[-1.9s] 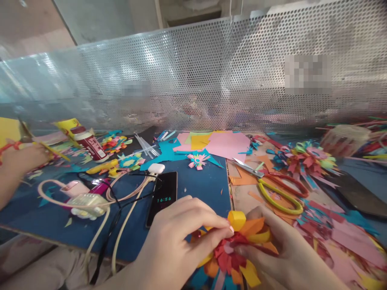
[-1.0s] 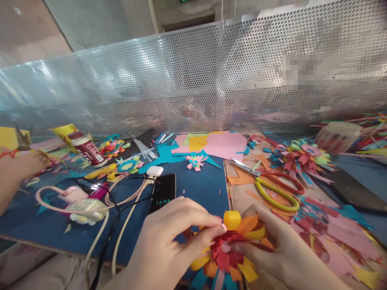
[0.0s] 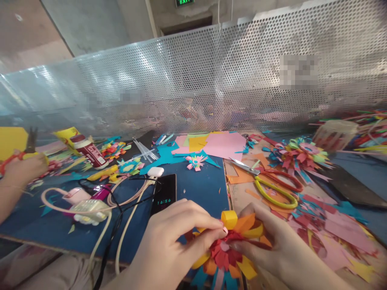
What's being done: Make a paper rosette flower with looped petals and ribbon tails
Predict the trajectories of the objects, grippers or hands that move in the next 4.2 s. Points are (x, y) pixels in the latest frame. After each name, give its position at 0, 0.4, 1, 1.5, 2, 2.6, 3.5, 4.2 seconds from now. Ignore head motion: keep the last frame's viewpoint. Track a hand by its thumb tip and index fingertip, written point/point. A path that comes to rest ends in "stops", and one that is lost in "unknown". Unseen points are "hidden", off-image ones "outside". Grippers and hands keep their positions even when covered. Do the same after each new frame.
left hand: (219, 230)/(225, 237) (218, 232)/(225, 238) (213, 225)/(224, 225) (216, 228)/(223, 231) (217, 231)/(228, 233) (215, 228)/(223, 226) (208, 237)/(227, 232) (211, 231)/(226, 212)

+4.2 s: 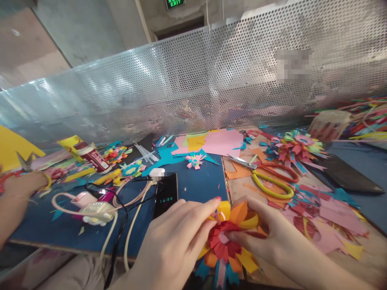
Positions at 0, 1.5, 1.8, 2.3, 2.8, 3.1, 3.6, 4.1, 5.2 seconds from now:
multicolored paper rosette with ribbon tails: (224, 239) (226, 241) (226, 242) (226, 241) (227, 236) (228, 232) (227, 215) (230, 205) (230, 209)
small pink paper loop: (222, 217) (221, 220) (220, 221) (220, 218) (218, 212) (218, 209) (219, 192) (223, 185) (223, 187)
left hand: (207, 221)/(219, 203) (207, 225)/(220, 192) (206, 226)/(221, 195) (213, 228)/(219, 195) (211, 212)/(213, 213) (214, 207)/(210, 212) (220, 189)/(217, 190) (223, 181)/(221, 183) (219, 183)/(221, 184)
right hand: (226, 232)/(232, 225) (228, 230)/(231, 224) (228, 232)/(233, 226) (228, 233)/(233, 224) (228, 227)/(227, 214) (229, 225)/(227, 211) (228, 208)/(226, 195) (227, 195)/(220, 176) (225, 198)/(221, 173)

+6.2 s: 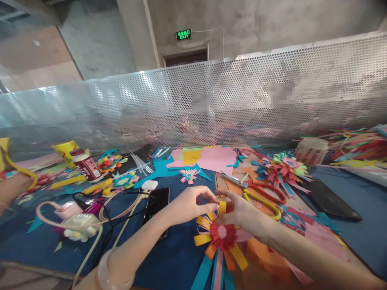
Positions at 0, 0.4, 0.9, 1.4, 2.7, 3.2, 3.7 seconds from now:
multicolored paper rosette with ribbon tails: (222, 233) (219, 228) (217, 225) (217, 226) (204, 233) stops
yellow hot glue gun: (100, 188) (100, 188) (100, 188) (100, 188) (100, 188) (94, 188) (118, 130)
small pink paper loop: (216, 209) (210, 215) (204, 212) (205, 215) hidden hidden hidden
left hand: (218, 207)/(217, 205) (212, 230)/(213, 201) (203, 214)/(205, 198) (203, 210)/(204, 212) (110, 173)/(104, 175) (121, 173)/(117, 171) (121, 139)/(121, 144)
right hand: (218, 221)/(215, 193) (215, 217)/(217, 188) (216, 218)/(218, 190) (217, 219)/(216, 192) (207, 205)/(208, 186) (215, 204)/(213, 187) (191, 175)/(184, 183)

